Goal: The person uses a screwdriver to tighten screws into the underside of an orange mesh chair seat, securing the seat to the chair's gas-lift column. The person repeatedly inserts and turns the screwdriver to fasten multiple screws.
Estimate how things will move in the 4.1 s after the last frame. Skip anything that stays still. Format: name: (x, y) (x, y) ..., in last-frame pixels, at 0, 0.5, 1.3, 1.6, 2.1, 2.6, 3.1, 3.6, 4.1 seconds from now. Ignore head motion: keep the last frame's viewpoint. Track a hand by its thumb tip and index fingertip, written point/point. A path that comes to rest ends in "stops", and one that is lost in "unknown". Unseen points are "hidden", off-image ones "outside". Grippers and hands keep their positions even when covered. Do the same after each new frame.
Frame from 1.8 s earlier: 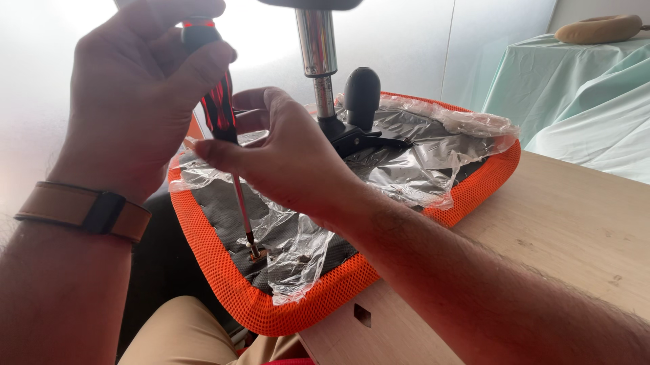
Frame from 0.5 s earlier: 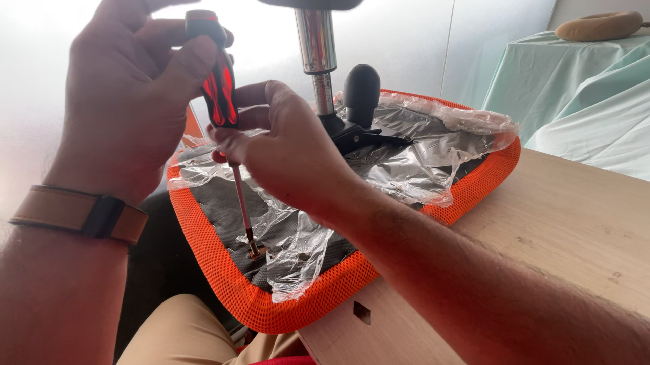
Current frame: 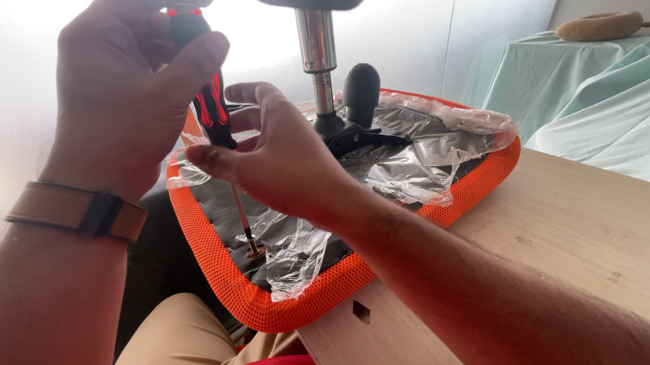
red and black screwdriver: (218, 130) (219, 128) (215, 127) (218, 127) (227, 125) (222, 125) (225, 123) (234, 123) (225, 126)
left hand: (210, 49)/(199, 34) (199, 36)/(200, 29) (174, 25)/(190, 12) (167, 21)/(194, 25) (183, 40)/outside (194, 38)/outside (198, 26)/outside (214, 46)/outside (201, 32)/(199, 7)
right hand: (196, 155)/(231, 100) (198, 151)/(233, 101) (192, 138)/(224, 90) (196, 139)/(220, 90) (195, 135)/(219, 84) (194, 136)/(205, 118) (208, 133)/(220, 117) (215, 137)/(225, 137) (200, 144)/(233, 125)

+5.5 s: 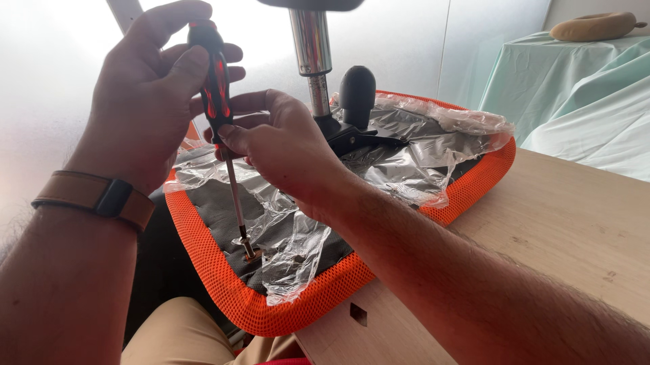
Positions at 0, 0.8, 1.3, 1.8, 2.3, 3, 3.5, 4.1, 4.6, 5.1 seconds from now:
red and black screwdriver: (222, 130) (208, 128) (207, 129) (206, 128) (211, 127) (213, 129) (216, 127) (216, 128) (214, 128) (209, 128)
left hand: (204, 54)/(205, 13) (215, 49)/(188, 11) (210, 46)/(181, 21) (200, 54)/(189, 22) (204, 45)/(189, 8) (179, 49)/(186, 24) (184, 51)/(190, 14) (200, 43)/(196, 7) (203, 42)/(194, 10) (195, 45)/(189, 9)
right hand: (210, 132)/(228, 107) (197, 142)/(221, 110) (196, 141)/(221, 127) (190, 135)/(214, 134) (188, 143)/(214, 120) (204, 132)/(226, 106) (197, 134)/(211, 109) (196, 144)/(220, 114) (190, 146)/(212, 117) (186, 145)/(211, 122)

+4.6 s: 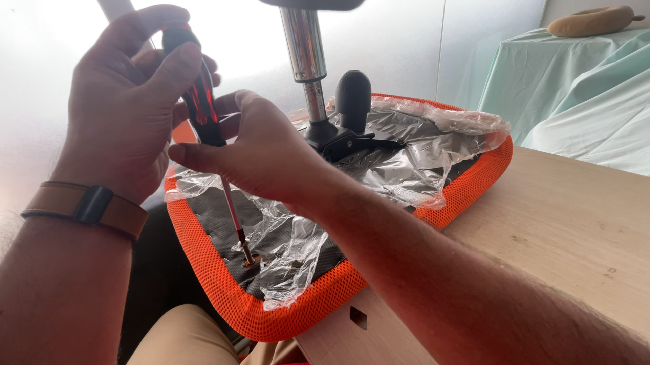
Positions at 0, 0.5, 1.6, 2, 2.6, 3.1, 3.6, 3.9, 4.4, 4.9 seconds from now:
red and black screwdriver: (208, 133) (203, 133) (197, 134) (204, 131) (195, 132) (197, 132) (195, 131) (195, 136) (186, 173) (192, 168)
brass-coloured screw: (248, 253) (247, 255) (247, 254) (249, 253) (248, 254) (248, 254) (245, 254) (244, 255) (245, 268) (246, 271)
left hand: (194, 49)/(185, 17) (185, 52)/(179, 17) (185, 44)/(167, 13) (195, 50)/(172, 7) (170, 34)/(172, 9) (159, 23)/(179, 8) (152, 38)/(170, 19) (186, 52)/(168, 11) (170, 54)/(192, 37) (142, 77)/(133, 52)
right hand: (184, 151)/(207, 122) (181, 151)/(206, 127) (180, 153)/(198, 117) (182, 151)/(208, 125) (174, 150)/(195, 120) (178, 147)/(193, 122) (180, 142)/(189, 129) (176, 159)/(199, 142) (178, 164)/(177, 184) (227, 274)/(237, 250)

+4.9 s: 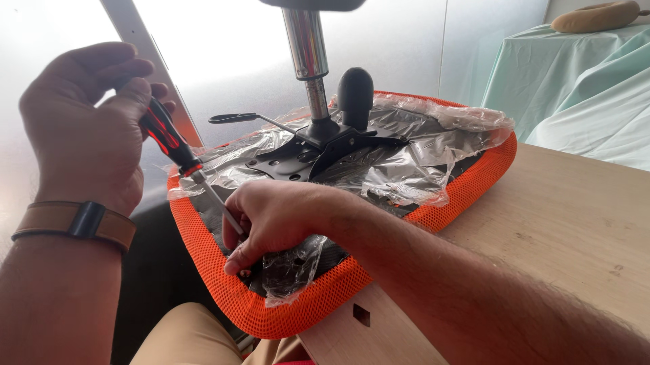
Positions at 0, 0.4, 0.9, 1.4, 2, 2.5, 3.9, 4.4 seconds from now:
red and black screwdriver: (191, 167) (190, 167) (196, 163) (208, 160) (207, 163) (209, 163) (236, 175) (223, 167)
brass-coloured screw: (245, 271) (252, 258) (260, 244) (268, 231) hidden hidden hidden hidden
left hand: (141, 77)/(131, 52) (140, 82)/(126, 56) (155, 77)/(132, 52) (186, 85)/(175, 58) (173, 88)/(165, 66) (175, 88)/(167, 68) (252, 189)/(256, 164) (238, 174)/(240, 152)
right hand: (227, 273)/(236, 249) (242, 252)/(247, 236) (263, 262)/(262, 239) (284, 230)/(265, 225) (301, 155)/(289, 146) (327, 209)/(329, 202) (336, 226)/(327, 205) (340, 223)/(337, 207)

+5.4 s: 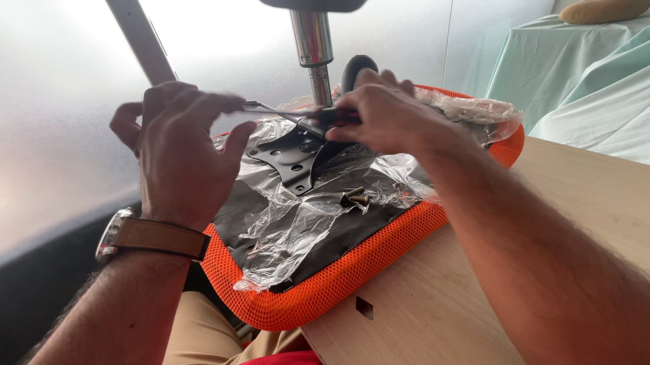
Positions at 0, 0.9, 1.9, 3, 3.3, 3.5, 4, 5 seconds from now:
red and black screwdriver: (315, 115) (415, 97) (403, 99) (423, 166) stops
brass-coloured screw: (359, 199) (359, 199) (359, 199) (359, 199) (359, 199) (359, 199) (359, 199) (349, 186)
left hand: (257, 125)/(243, 97) (303, 186)/(292, 164) (303, 186)/(291, 166) (298, 176)/(289, 161) stops
right hand: (332, 145)/(340, 126) (366, 104)/(365, 107) (361, 111)/(370, 117) (355, 191)/(369, 176) (349, 187)/(352, 179) (351, 182)/(352, 170) (342, 171)/(347, 142) (352, 192)/(359, 183)

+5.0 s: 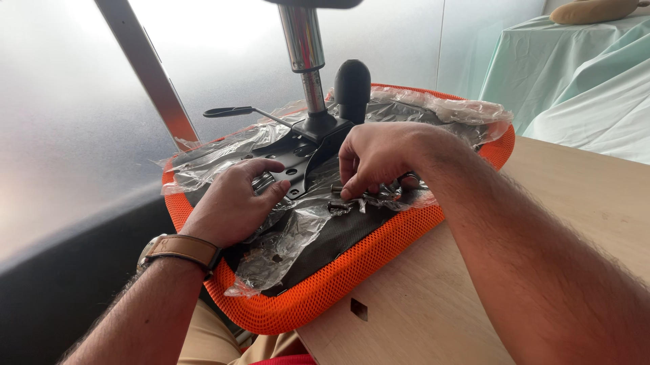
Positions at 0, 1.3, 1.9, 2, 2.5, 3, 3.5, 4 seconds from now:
red and black screwdriver: (409, 174) (409, 174) (409, 174) (409, 174) (425, 154) (453, 153) (454, 114) (467, 121)
left hand: (289, 184)/(281, 169) (288, 184)/(280, 169) (291, 183)/(283, 168) (292, 180)/(286, 163) (344, 196)/(339, 169) (369, 189)/(373, 163) (346, 197)/(339, 170) (371, 292)/(355, 199)
right hand: (344, 195)/(351, 186) (329, 155)/(335, 151) (387, 140)/(408, 130) (396, 144)/(418, 140) (414, 134)/(445, 126) (429, 133)/(428, 125) (435, 116)/(448, 122) (454, 111)/(488, 98)

